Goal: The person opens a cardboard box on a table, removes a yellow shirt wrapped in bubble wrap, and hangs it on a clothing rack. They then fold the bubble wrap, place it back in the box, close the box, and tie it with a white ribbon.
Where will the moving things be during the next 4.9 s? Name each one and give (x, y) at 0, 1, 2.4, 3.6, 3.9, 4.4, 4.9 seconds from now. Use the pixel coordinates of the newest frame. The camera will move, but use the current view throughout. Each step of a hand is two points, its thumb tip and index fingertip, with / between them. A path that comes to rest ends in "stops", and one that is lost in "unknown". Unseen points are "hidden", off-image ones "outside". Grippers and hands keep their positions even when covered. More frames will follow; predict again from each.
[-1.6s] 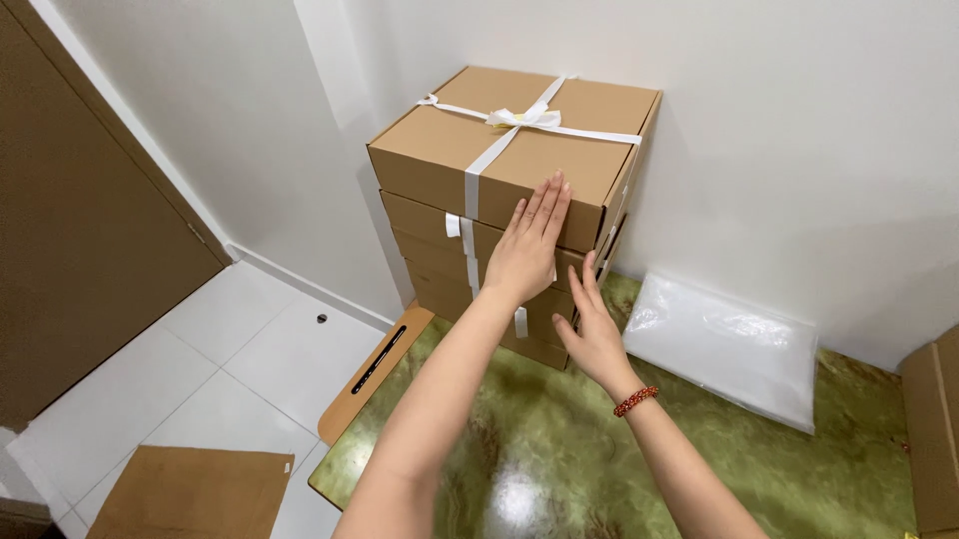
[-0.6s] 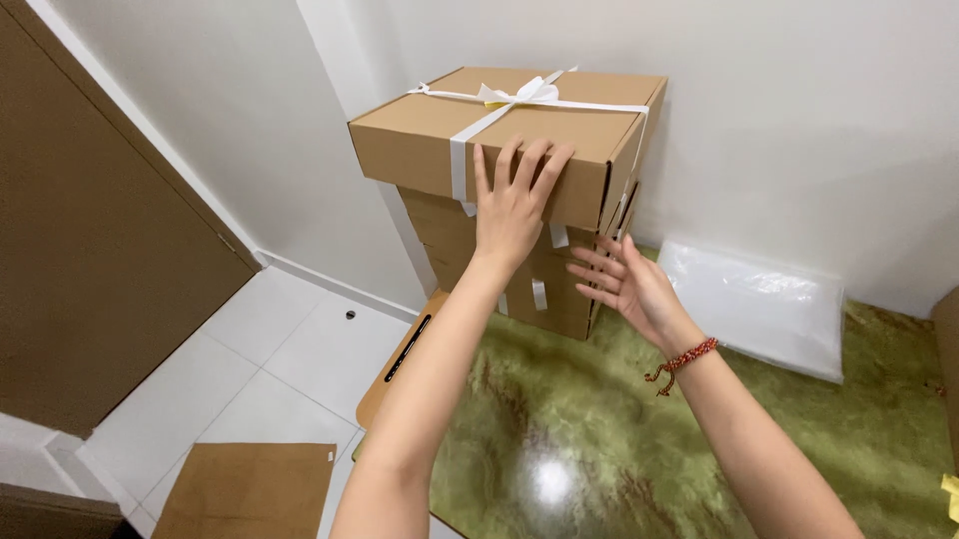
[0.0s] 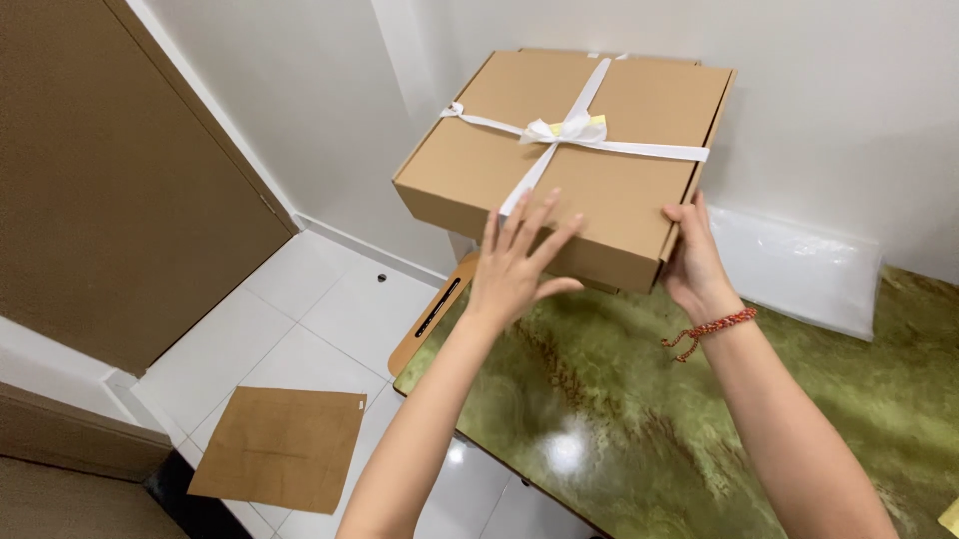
brown cardboard box: (566, 162) (767, 443) (776, 440) stops
white ribbon: (566, 133) (757, 437) (745, 442) (719, 435) stops
yellow paper slip: (577, 126) (772, 426) (803, 416) (863, 445) (839, 446) (854, 467) (930, 512)
left hand: (576, 285)/(577, 216) (657, 408)/(624, 399) (734, 452)/(733, 418) (845, 445)/(834, 436) (820, 449)/(828, 433) (831, 440)/(842, 449) (884, 496)/(929, 480)
right hand: (663, 201)/(689, 178) outside/(906, 501) (838, 411)/(846, 406) (871, 440)/(863, 431) (861, 455)/(860, 434) (873, 476)/(856, 445) (912, 515)/(890, 494)

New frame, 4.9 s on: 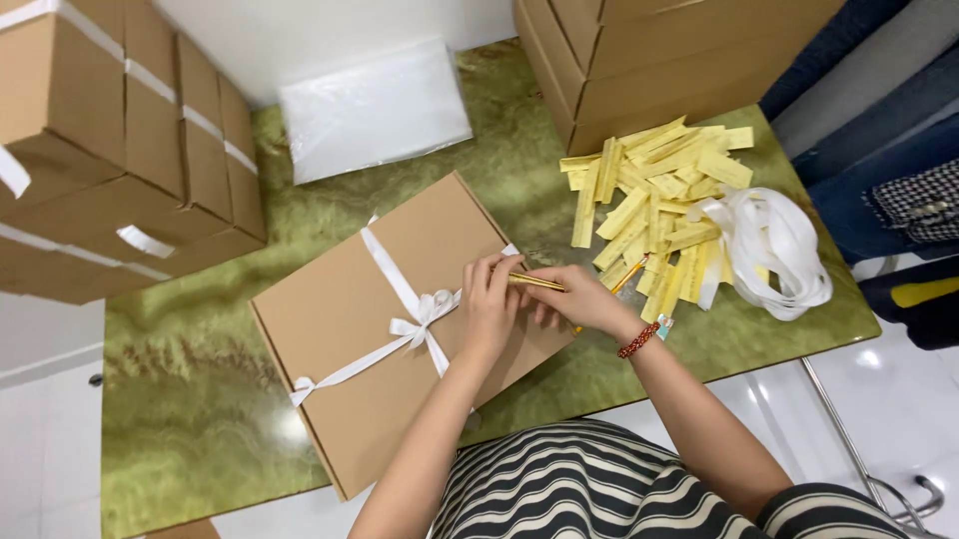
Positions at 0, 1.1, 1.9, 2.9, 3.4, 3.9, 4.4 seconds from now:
white ribbon: (421, 319) (440, 300) (440, 301) (439, 304) (454, 291) stops
yellow paper slip: (535, 280) (606, 281) stops
left hand: (512, 288)/(520, 260) (432, 317)/(414, 303) (360, 349)/(364, 351) (448, 327)/(437, 333) (457, 293)/(415, 273) (424, 285)/(393, 269) (428, 280)/(396, 248)
right hand: (527, 292)/(516, 282) (480, 247)/(471, 243) (454, 258)/(457, 259) (468, 252)/(463, 239) (457, 329)/(460, 289) (575, 206)/(568, 198) (530, 253)/(523, 239)

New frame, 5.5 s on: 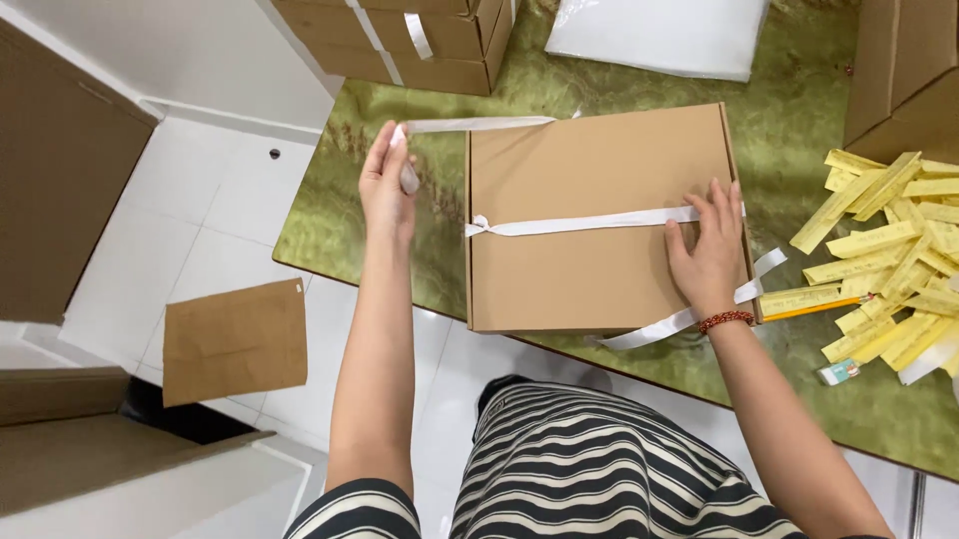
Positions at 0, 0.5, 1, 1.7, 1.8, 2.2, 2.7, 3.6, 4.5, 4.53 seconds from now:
brown cardboard box: (607, 222) (613, 220) (615, 213) (611, 200) (609, 204) (573, 234) (573, 280) (659, 159) (609, 156) (609, 156)
white ribbon: (554, 225) (595, 218) (583, 208) (559, 195) (557, 194) (515, 232) (422, 253) (441, 289) (454, 304) (456, 305)
left hand: (407, 142)/(391, 125) (475, 222)/(453, 194) (482, 274)/(469, 265) (470, 279)/(440, 241) (462, 252)/(439, 217) (513, 227)/(505, 211) (404, 168)/(403, 166) (397, 210)/(395, 204) (427, 290)/(427, 286) (427, 294)/(427, 289)
right hand: (669, 224)/(686, 199) (690, 280)/(728, 263) (615, 301)/(649, 326) (597, 269)/(617, 293) (601, 271)/(620, 290) (632, 288)/(625, 292) (640, 306)/(626, 309) (636, 216)/(656, 247) (632, 361)/(658, 350) (627, 363)/(658, 349)

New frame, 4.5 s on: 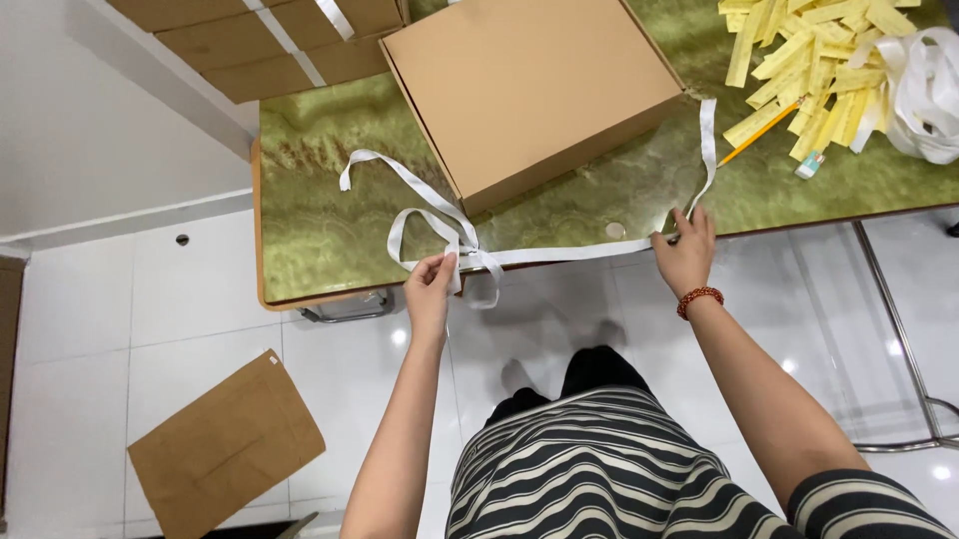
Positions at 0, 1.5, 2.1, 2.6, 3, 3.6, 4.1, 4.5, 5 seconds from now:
white ribbon: (482, 256) (582, 365) (597, 405) (624, 375) (597, 441) (583, 447) (630, 395) (634, 408) (620, 441)
left hand: (455, 253)/(450, 252) (602, 406)/(588, 392) (617, 446)/(588, 424) (717, 491)/(716, 477) (632, 477)/(641, 424) (476, 470)/(486, 415) (620, 461)/(703, 415) (755, 505)/(768, 472) (634, 440)/(660, 390)
right hand: (653, 234)/(672, 211) (619, 407)/(587, 411) (645, 477)/(604, 463) (678, 422)/(618, 388) (655, 453)/(606, 483) outside (697, 499)/(641, 465) (625, 408)/(594, 376) (693, 512)/(650, 530)

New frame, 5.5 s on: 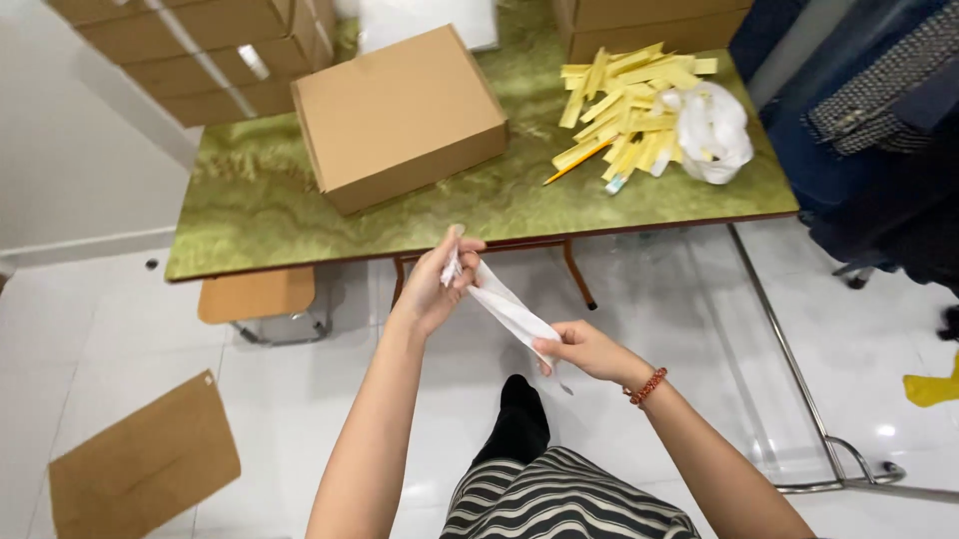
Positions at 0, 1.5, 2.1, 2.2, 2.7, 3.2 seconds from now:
brown cardboard box: (399, 117) (399, 117) (409, 120) (411, 118) (395, 162) (379, 176)
white ribbon: (506, 307) (713, 143) (713, 143) (713, 143) (713, 143) hidden
left hand: (453, 231)/(483, 240) (637, 73)/(640, 75) (449, 216)/(447, 216) (439, 233)/(437, 233) (403, 262)/(396, 275) (360, 265)/(357, 288)
right hand: (531, 346)/(537, 359) (669, 117)/(679, 102) (499, 111)/(497, 111) (497, 109)/(495, 108) (491, 150)/(488, 146) (475, 171)/(474, 167)

